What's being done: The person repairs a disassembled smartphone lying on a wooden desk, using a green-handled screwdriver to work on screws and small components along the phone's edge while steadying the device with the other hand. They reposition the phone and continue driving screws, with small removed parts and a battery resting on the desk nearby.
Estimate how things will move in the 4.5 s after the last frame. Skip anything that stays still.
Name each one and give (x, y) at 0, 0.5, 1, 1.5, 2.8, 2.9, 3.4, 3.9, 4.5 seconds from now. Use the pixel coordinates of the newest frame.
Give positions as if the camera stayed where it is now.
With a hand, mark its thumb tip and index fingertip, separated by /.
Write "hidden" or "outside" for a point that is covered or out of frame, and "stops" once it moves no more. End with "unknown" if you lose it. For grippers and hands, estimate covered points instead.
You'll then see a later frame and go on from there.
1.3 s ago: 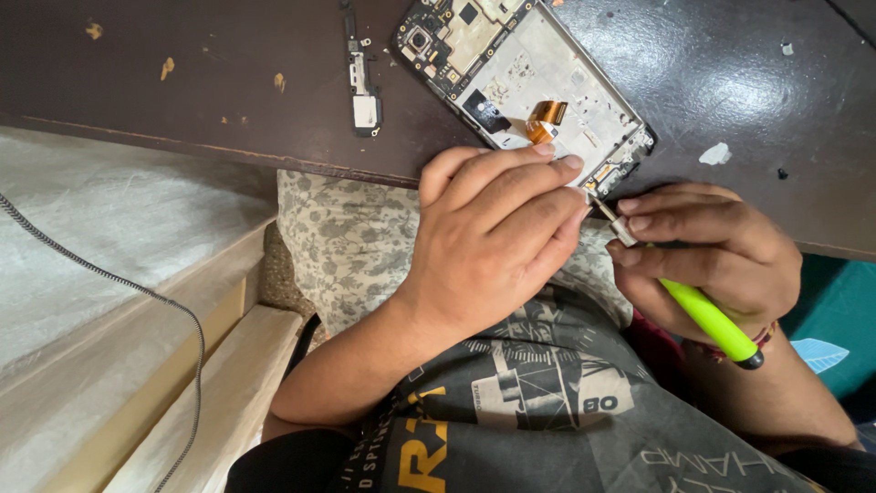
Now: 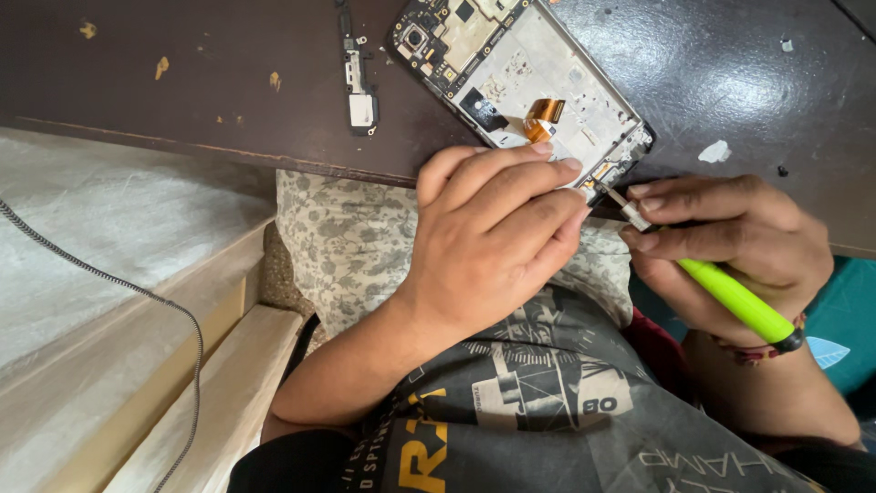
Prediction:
green-handled screwdriver: (706, 275) (680, 284) (661, 281) (660, 281) (652, 280) (654, 281) (660, 281) (658, 290) (656, 291)
right hand: (633, 247)/(653, 241) (611, 233)/(644, 245) (611, 221)/(642, 248) (608, 216)/(638, 246) (610, 221)/(634, 247) (613, 221)/(637, 247) (619, 217)/(645, 244) (601, 242)/(628, 256) (599, 235)/(634, 251)

